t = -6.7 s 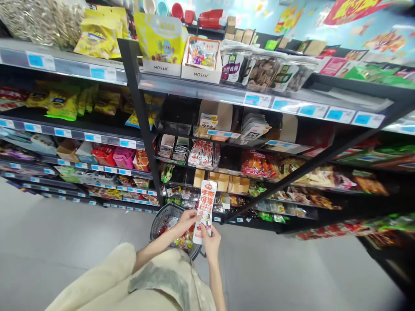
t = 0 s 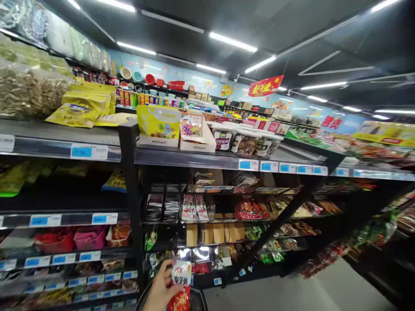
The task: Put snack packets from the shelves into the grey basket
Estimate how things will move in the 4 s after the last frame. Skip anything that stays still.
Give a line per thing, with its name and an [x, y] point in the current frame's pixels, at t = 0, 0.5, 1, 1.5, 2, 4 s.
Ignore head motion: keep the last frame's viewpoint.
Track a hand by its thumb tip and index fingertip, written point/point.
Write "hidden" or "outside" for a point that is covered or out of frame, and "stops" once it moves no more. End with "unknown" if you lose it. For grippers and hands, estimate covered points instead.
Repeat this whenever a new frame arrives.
small red and white konjac packet: [180, 286] outside [175, 309] [157, 211] [154, 203] hidden
left hand: [182, 286]/[178, 268] [177, 302]/[179, 302] [161, 300]/outside [147, 229]/[161, 216] [155, 209]/[160, 207] outside

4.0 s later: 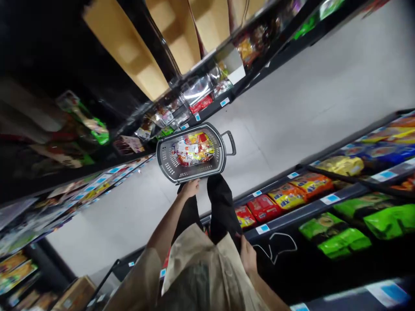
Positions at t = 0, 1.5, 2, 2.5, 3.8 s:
long white and red snack packet: hidden [183, 150] [186, 169] [239, 149] [128, 204]
left hand: [197, 186]/[200, 181] [193, 158]/[192, 154] [199, 190]/[200, 182] unknown
right hand: [243, 235]/[234, 236] [228, 224]/[223, 228] unknown

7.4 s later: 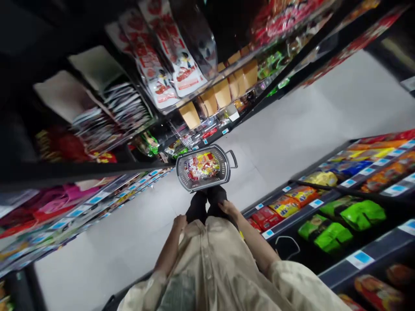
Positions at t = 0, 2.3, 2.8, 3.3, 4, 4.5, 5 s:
clear orange and red snack packet: hidden [206, 164] [222, 182] [208, 207] [238, 182] [251, 181] [248, 200]
left hand: [193, 219]/[192, 220] [209, 189]/[211, 186] [215, 187]/[213, 192] [208, 218]/[204, 212] [241, 196]/[237, 196] [253, 194]/[237, 184] [252, 201]/[239, 202]
right hand: [217, 202]/[218, 203] [203, 164]/[201, 166] [232, 177]/[231, 178] [210, 203]/[210, 190] [243, 192]/[242, 194] [258, 189]/[251, 188] [260, 204]/[251, 199]

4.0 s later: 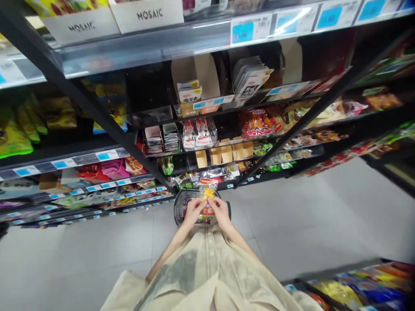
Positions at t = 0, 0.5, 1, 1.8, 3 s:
clear orange and red snack packet: [208, 195] [217, 201] [211, 210] [209, 220] [258, 184]
left hand: [207, 202]/[206, 206] [214, 206]/[210, 202] [211, 209]/[206, 212] [211, 212]/[210, 214] [260, 187]/[256, 184]
right hand: [208, 199]/[209, 206] [218, 206]/[217, 207] [216, 213]/[214, 213] [230, 228]/[221, 231] [329, 246]/[317, 248]

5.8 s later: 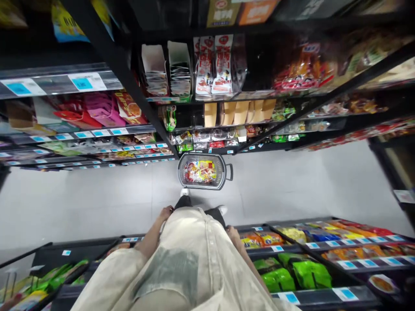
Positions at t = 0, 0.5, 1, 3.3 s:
right hand: [218, 223]/[219, 222] [202, 195]/[199, 197] [194, 178]/[192, 177] [223, 181]/[216, 180]

